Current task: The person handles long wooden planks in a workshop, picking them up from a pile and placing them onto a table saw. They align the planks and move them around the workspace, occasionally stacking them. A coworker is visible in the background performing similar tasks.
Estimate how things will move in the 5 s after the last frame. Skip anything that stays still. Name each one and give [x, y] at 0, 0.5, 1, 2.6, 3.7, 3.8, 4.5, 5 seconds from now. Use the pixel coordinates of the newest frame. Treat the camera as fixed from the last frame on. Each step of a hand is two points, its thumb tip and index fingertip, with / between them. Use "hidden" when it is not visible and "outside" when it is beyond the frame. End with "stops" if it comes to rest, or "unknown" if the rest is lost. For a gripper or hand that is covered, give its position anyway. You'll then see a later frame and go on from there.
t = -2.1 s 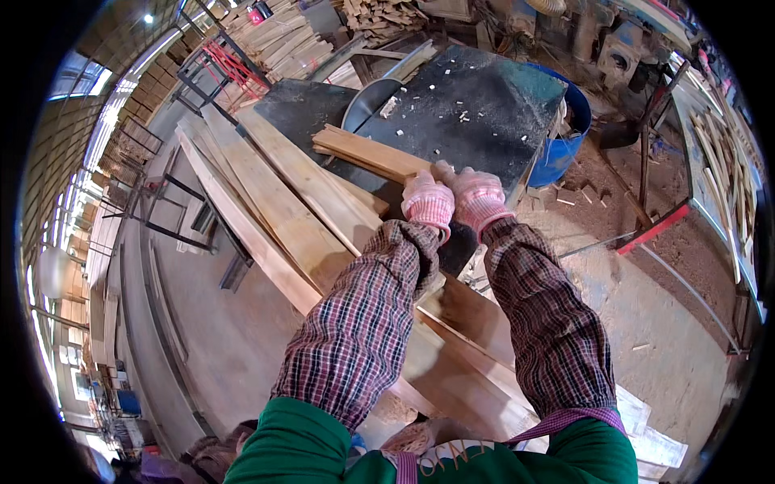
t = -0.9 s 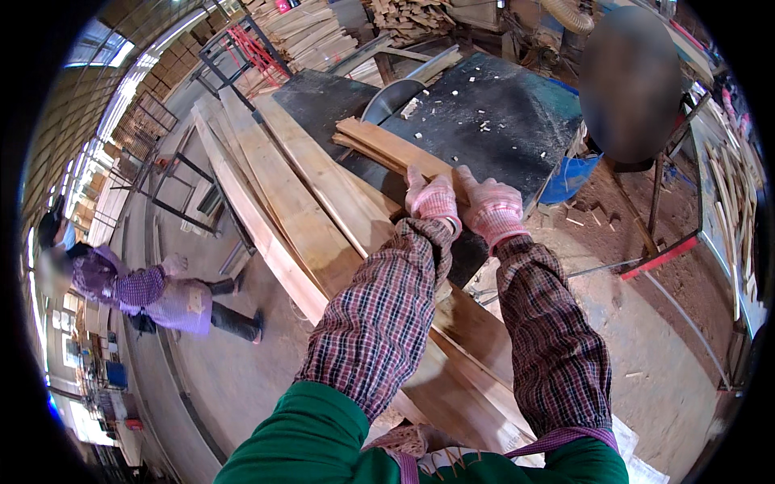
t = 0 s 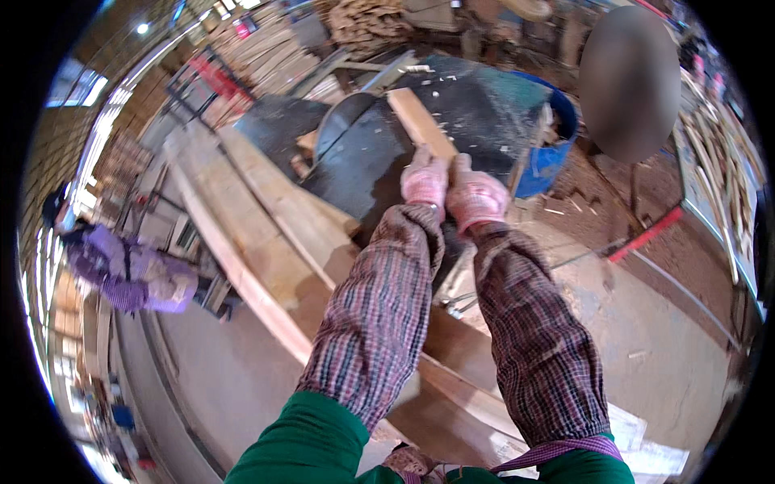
bundle of short wooden slats: [430, 136] [448, 172] [458, 362] hidden outside stops
left hand: [441, 158]/[432, 153] [473, 205]/[448, 185] [467, 398]/[433, 274] outside [146, 468]/[147, 460] [137, 456]/[136, 447] [76, 381]/[72, 369] [80, 309]/[82, 296]
right hand: [450, 182]/[467, 163] [479, 245]/[469, 228] [403, 467]/[473, 390] outside [202, 479]/[205, 474] [186, 467]/[187, 461] [144, 385]/[149, 375] [139, 332]/[146, 325]

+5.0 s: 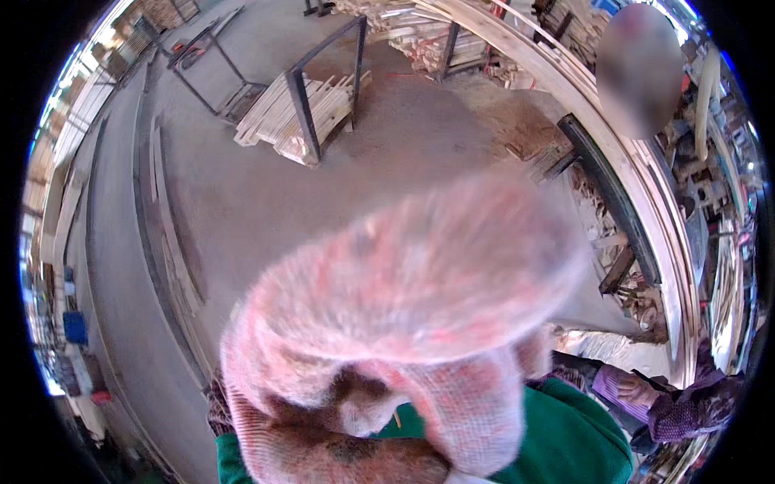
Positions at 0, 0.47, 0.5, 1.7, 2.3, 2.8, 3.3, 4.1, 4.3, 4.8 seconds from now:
long pale wooden plank: hidden hidden hidden [613, 112] [609, 159] [629, 155] [540, 43] [596, 149] [595, 139] [611, 182]
long wide knotty plank: hidden hidden hidden [608, 121] [608, 121] [608, 121] [608, 121] [608, 121] [584, 84] [611, 126]
left hand: [477, 413]/[551, 259] [332, 29]/[391, 19] [320, 37]/[374, 28] [505, 29]/[522, 21] [514, 40]/[539, 41] [522, 27]/[537, 33] [526, 17]/[536, 21] [498, 25]/[504, 22] [499, 22]/[503, 21] [519, 57]/[514, 55]
right hand: [395, 321]/[395, 294] [370, 207]/[374, 203] [365, 205]/[370, 200] [480, 127]/[490, 142] [493, 111]/[503, 133] [499, 91]/[508, 112] [505, 98]/[511, 115] [495, 70]/[487, 82] [475, 50]/[475, 60] [472, 60]/[473, 62]

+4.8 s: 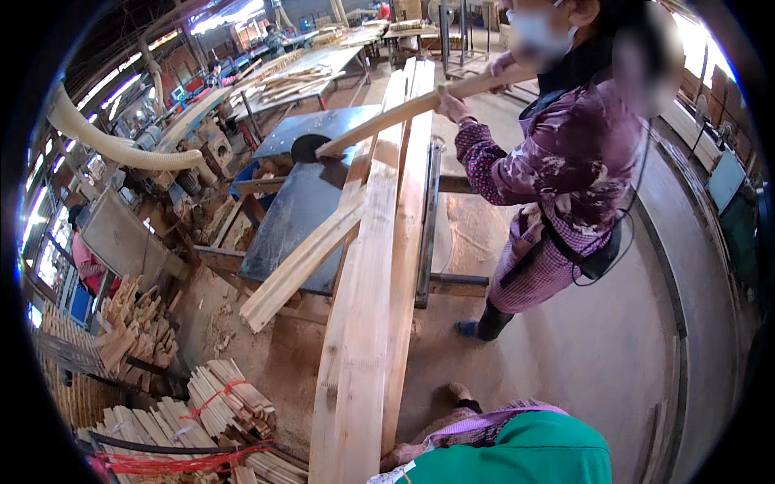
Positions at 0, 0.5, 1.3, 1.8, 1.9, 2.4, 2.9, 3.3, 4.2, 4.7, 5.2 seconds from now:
long pale wooden plank: [375, 242] [383, 230] outside [371, 418] [364, 379] [348, 363] [340, 443] [330, 353] [342, 318] [333, 363] [319, 443]
long wide knotty plank: [408, 248] [415, 232] [396, 404] outside [366, 477] [363, 446] [379, 454] [367, 407] [378, 373] [359, 428] outside
left hand: [317, 427]/[306, 435] [330, 425]/[324, 446] [340, 459]/[316, 462] outside outside outside outside outside outside outside outside
right hand: [376, 464]/[369, 462] [396, 377]/[385, 374] [404, 317]/[391, 320] [405, 337]/[395, 341] [407, 347]/[398, 352] [408, 342]/[401, 345] [400, 298]/[398, 304] [422, 313]/[429, 289] [400, 434]/[375, 425] [401, 455]/[379, 449] outside

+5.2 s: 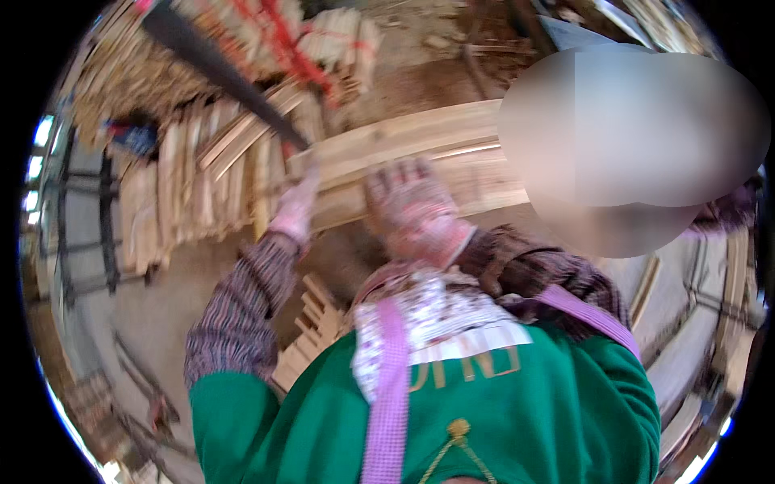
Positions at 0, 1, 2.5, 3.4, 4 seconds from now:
long pale wooden plank: [442, 127] [556, 111] [578, 116] [586, 106] hidden
long wide knotty plank: [472, 188] [567, 178] [584, 185] [600, 173] hidden
medium-length pale wooden plank: [681, 187] [681, 187] [681, 187] [681, 187] [694, 179]
left hand: [308, 169]/[303, 181] [329, 180]/[314, 136] [327, 251]/[310, 165] [318, 248]/[304, 162] unknown
right hand: [382, 220]/[378, 188] [313, 235]/[303, 220] [376, 248]/[369, 224] [500, 234]/[499, 228] [646, 184]/[642, 198]

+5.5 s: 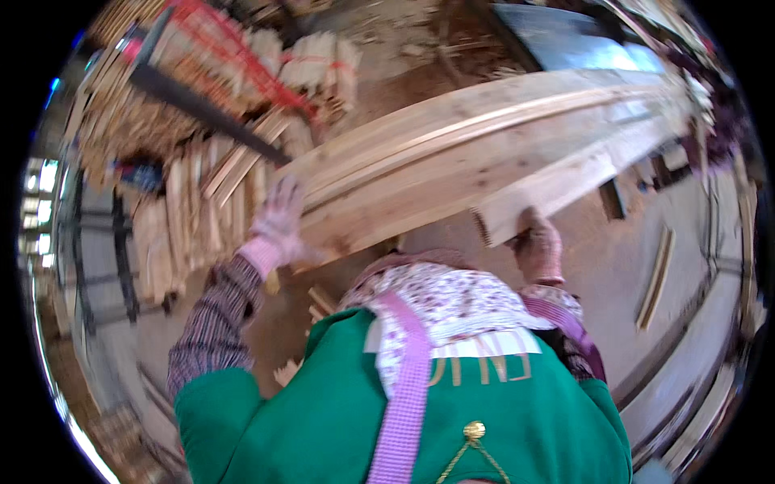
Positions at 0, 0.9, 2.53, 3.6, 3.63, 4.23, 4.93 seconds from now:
long pale wooden plank: [472, 106] [420, 117] [600, 99] [474, 106] [505, 100] [566, 88] [534, 70]
long wide knotty plank: [466, 181] [562, 173] stops
medium-length pale wooden plank: [581, 169] [449, 171] [556, 140] [511, 172] [523, 167] [552, 149] [554, 143]
left hand: [318, 259]/[295, 185] [272, 227]/[258, 210] [285, 209]/[260, 172] [273, 197]/[282, 191] [271, 197]/[281, 192] [262, 198]/[264, 194] [263, 179]/[269, 187]
right hand: [523, 206]/[513, 206] [320, 274]/[322, 260] [444, 194]/[470, 167] [460, 213]/[488, 188] [458, 212]/[487, 188] [447, 209]/[476, 185] [447, 207]/[473, 180]

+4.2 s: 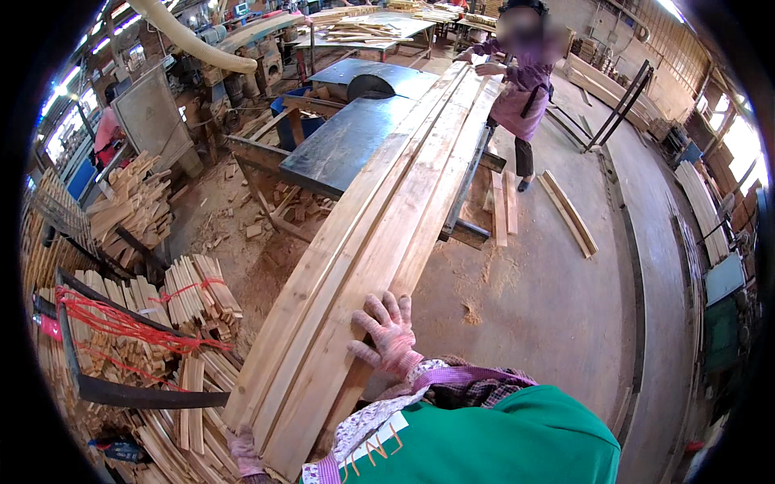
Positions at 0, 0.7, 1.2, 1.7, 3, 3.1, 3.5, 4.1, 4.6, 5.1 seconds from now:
long pale wooden plank: [351, 203] [318, 219] stops
long wide knotty plank: [418, 248] [418, 248] [418, 248] [418, 248] [418, 248] [418, 248] [418, 248] [375, 339] [378, 317] [396, 290]
medium-length pale wooden plank: [390, 236] [387, 232] [386, 227] [381, 239] [376, 226] [379, 226] [384, 254] [398, 229] [387, 244] [387, 258]
left hand: [227, 421]/[226, 417] [217, 407]/[226, 409] [216, 413]/[225, 415] [215, 431]/[222, 432] [230, 392]/[216, 389] [242, 388]/[224, 382] [314, 369]/[296, 360] [284, 444]/[282, 440] [267, 442]/[271, 436] [280, 438]/[288, 431]
right hand: [351, 347]/[357, 314] [351, 345]/[353, 311] [351, 344]/[352, 311] [353, 345]/[352, 313] [345, 330]/[346, 297] [347, 331]/[349, 297] [386, 277]/[400, 249] [384, 308]/[365, 272] [365, 330]/[325, 305] [343, 398]/[298, 391]

